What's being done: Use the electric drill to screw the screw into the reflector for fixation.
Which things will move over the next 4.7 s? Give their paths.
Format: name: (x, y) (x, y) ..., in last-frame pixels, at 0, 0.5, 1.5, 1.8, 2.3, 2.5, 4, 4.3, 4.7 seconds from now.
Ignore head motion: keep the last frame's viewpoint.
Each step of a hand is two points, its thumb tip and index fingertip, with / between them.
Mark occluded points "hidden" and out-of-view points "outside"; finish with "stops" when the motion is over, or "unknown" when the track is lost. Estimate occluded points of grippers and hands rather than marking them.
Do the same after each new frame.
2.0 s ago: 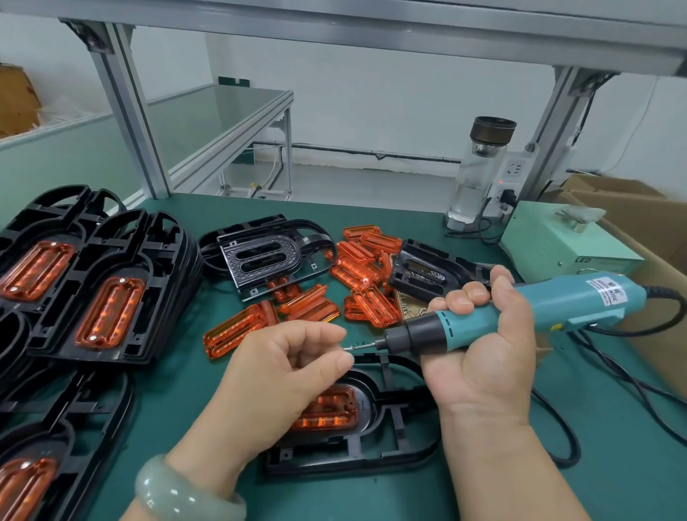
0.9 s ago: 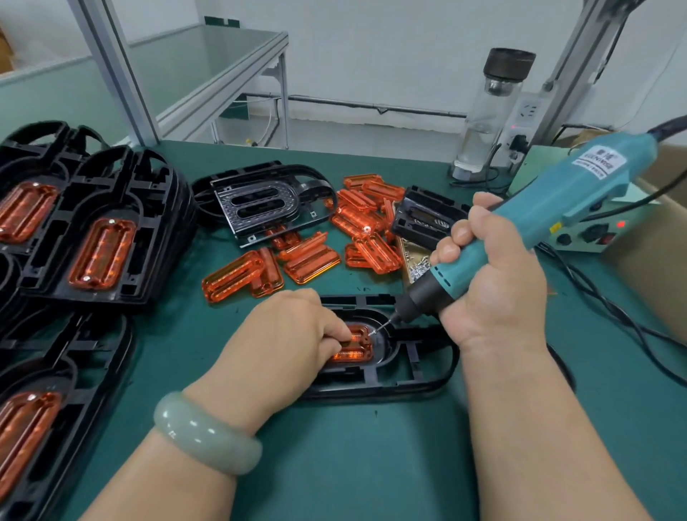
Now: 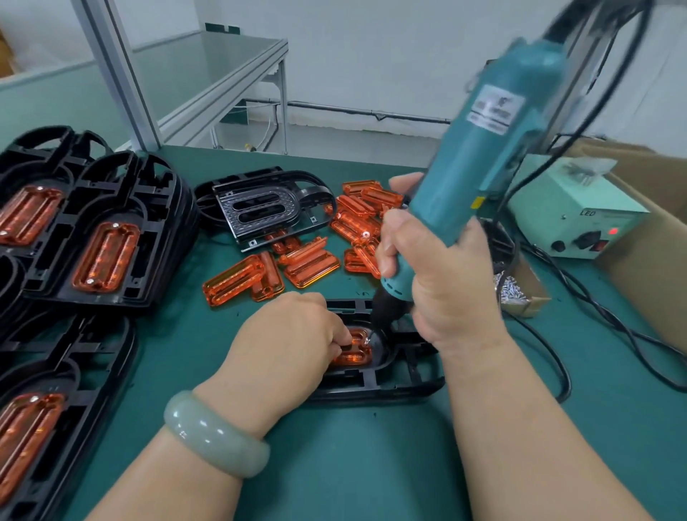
teal electric screwdriver: (462, 177) (443, 173) (502, 210) (504, 207) (547, 220) (559, 223) (540, 240) (525, 251) (518, 258)
left hand: (346, 330)/(361, 323) (343, 330)/(360, 321) (346, 332)/(359, 324) (345, 328)/(359, 320) (342, 328)/(359, 324) (345, 328)/(359, 328) (385, 243)/(389, 227) (328, 272)/(346, 248) (349, 279)/(357, 264)
right hand: (382, 216)/(390, 191) (363, 222)/(372, 201) (416, 227)/(425, 205) (422, 228)/(421, 200) (480, 203)/(482, 185) (506, 208)/(509, 194) (497, 216)/(506, 205) (497, 220)/(503, 211) (504, 221)/(507, 218)

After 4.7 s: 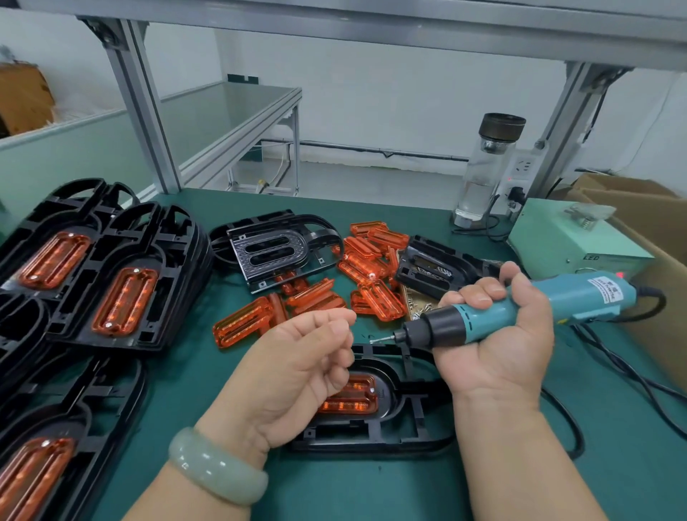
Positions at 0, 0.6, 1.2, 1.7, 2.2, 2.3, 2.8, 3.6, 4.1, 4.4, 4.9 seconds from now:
teal electric screwdriver: (521, 308) (514, 313) (516, 310) (517, 312) (518, 313) (518, 314) (519, 313) (510, 302) (489, 280) (481, 278) (449, 249)
black plastic base: (372, 403) (372, 403) (372, 403) (372, 403) (372, 403) (372, 403) (372, 403) (384, 407) (390, 414) stops
orange reflector: (346, 395) (346, 395) (346, 395) (346, 395) (346, 395) (346, 395) (346, 395) (355, 399) (365, 406) stops
small silver screw: (371, 392) (371, 392) (371, 392) (371, 392) (371, 392) (371, 392) (371, 392) (390, 395) (402, 398) (402, 397) hidden
small silver screw: hidden (362, 330) (368, 332) (369, 334) (370, 335) (372, 336) (362, 335) (356, 364) (352, 392) (346, 395) (339, 400)
left hand: (354, 330)/(362, 315) (362, 330)/(380, 334) (363, 330)/(380, 336) (363, 325)/(372, 340) (364, 333)/(373, 330) (364, 336)/(375, 327) (346, 341)/(351, 329) (339, 410)/(339, 371) (352, 420)/(346, 382) stops
right hand: (505, 272)/(508, 269) (501, 267)/(504, 280) (495, 265)/(500, 276) (496, 268)/(501, 279) (496, 270)/(503, 283) (496, 269)/(501, 284) (498, 268)/(504, 282) (468, 266)/(481, 272) (433, 274)/(439, 262) (417, 276)/(428, 262) (371, 276)/(380, 254)

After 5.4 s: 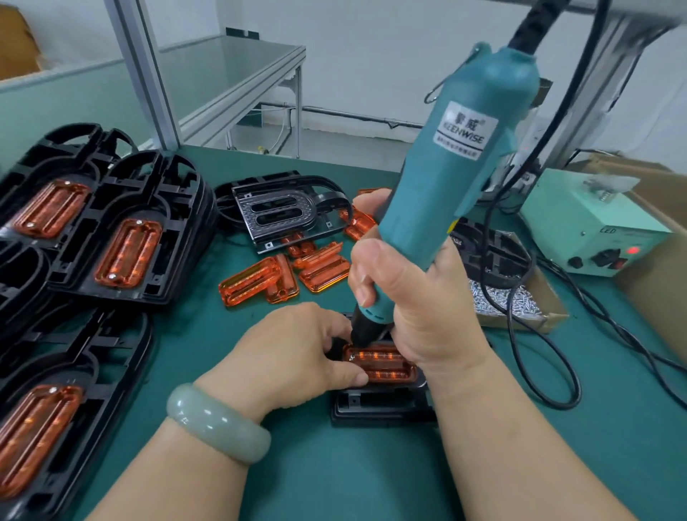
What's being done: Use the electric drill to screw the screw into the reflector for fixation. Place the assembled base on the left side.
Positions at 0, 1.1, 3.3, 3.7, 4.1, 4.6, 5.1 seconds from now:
teal electric screwdriver: (438, 188) (461, 208) hidden (551, 267) (530, 267) (522, 267) (528, 269)
black plastic base: (395, 376) (394, 376) (433, 346) (267, 356) (60, 294) (82, 247) (81, 287)
orange reflector: (380, 364) (380, 365) (404, 363) (246, 383) (73, 320) (89, 269) (83, 313)
left hand: (377, 377)/(377, 354) (374, 370)/(368, 339) (402, 324)/(416, 293) (262, 295)/(269, 260) (46, 260)/(28, 230) (64, 226)/(33, 203) (65, 256)/(40, 219)
right hand: (353, 241)/(353, 204) (372, 251)/(384, 222) unknown

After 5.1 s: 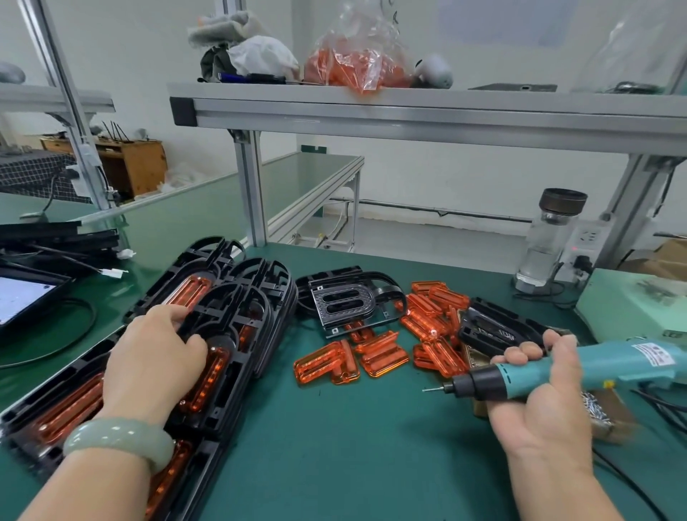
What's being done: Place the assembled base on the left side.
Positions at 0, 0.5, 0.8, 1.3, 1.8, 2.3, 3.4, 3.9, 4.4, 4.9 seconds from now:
teal electric screwdriver: (574, 371) (575, 373) (575, 370) (570, 370) (593, 372) (615, 377) (602, 373) (587, 372) stops
orange reflector: (206, 379) (215, 377) (221, 375) stops
black plastic base: (355, 303) (355, 303) (355, 303) (370, 297) (359, 259) (391, 435) (416, 466) stops
orange reflector: (377, 344) (377, 344) (377, 344) (377, 344) (377, 344) (377, 344) (385, 339) (397, 334) (403, 353) (401, 356)
left hand: (196, 334)/(185, 306) (275, 301)/(267, 267) (376, 312)/(371, 275) (368, 321)/(358, 274) (351, 234)/(376, 245) (395, 374)/(398, 379) (384, 333)/(380, 337) (401, 350)/(403, 334) (406, 382)/(405, 313) (416, 386)/(406, 313)
right hand: (559, 330)/(554, 338) (560, 330)/(552, 340) (555, 327)/(551, 340) (550, 327)/(545, 338) (581, 327)/(570, 339) (617, 333)/(600, 342) (598, 330)/(581, 335) (591, 329)/(573, 332) stops

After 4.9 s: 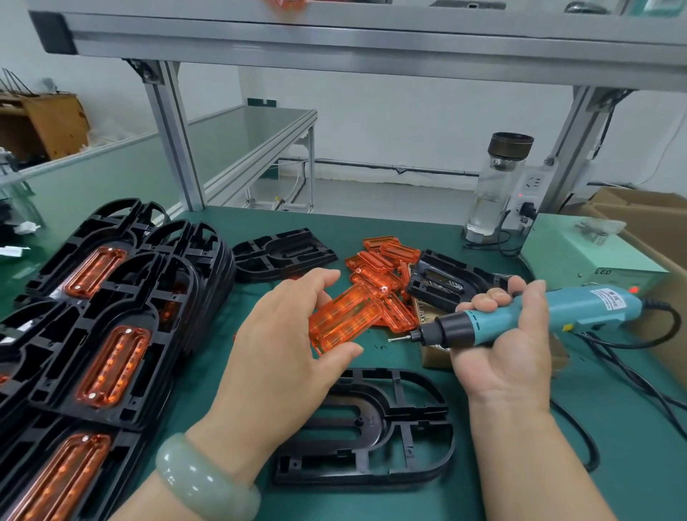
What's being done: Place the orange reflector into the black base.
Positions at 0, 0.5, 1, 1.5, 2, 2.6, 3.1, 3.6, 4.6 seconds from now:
teal electric screwdriver: (528, 317) (529, 318) (530, 318) (533, 318) (533, 320) (532, 319) (532, 319) (536, 318) (558, 320)
orange reflector: (343, 318) (327, 326) (320, 344) (322, 371) (339, 408) (339, 413) (335, 419) (337, 416) (342, 411)
left hand: (361, 348)/(345, 271) (348, 345)/(334, 289) (306, 329)/(309, 306) (319, 351)/(317, 346) (340, 379)/(343, 375) (346, 389)/(333, 399) (325, 402)/(328, 400) (324, 405)/(318, 412) (440, 326)/(455, 328)
right hand: (531, 274)/(515, 280) (533, 275)/(517, 281) (533, 275)/(517, 283) (535, 276)/(519, 284) (530, 274)/(516, 282) (532, 276)/(517, 285) (531, 275)/(516, 283) (532, 275)/(519, 283) (546, 283)/(548, 279)

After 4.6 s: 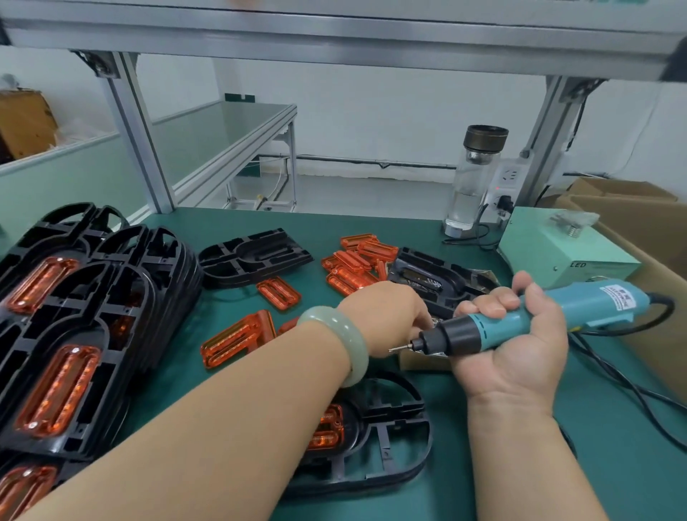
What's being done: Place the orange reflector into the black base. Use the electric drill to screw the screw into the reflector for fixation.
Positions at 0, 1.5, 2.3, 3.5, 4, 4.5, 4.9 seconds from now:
teal electric screwdriver: (534, 320) (515, 320) (497, 322) (486, 318) (495, 309) (486, 303) (474, 290)
small silver screw: hidden hidden hidden (336, 353) (341, 376) (352, 397) (350, 416)
left hand: (416, 328)/(433, 330) (323, 282)/(320, 287) (318, 352)/(324, 338) (336, 346)/(342, 367) (312, 381)/(312, 382) (337, 417)/(324, 424) (335, 420)/(324, 426)
right hand: (521, 282)/(522, 278) (505, 279)/(501, 281) (495, 277)/(488, 288) (474, 276)/(468, 281) (467, 272)/(467, 286) (445, 273)/(454, 285) (421, 280)/(428, 281)

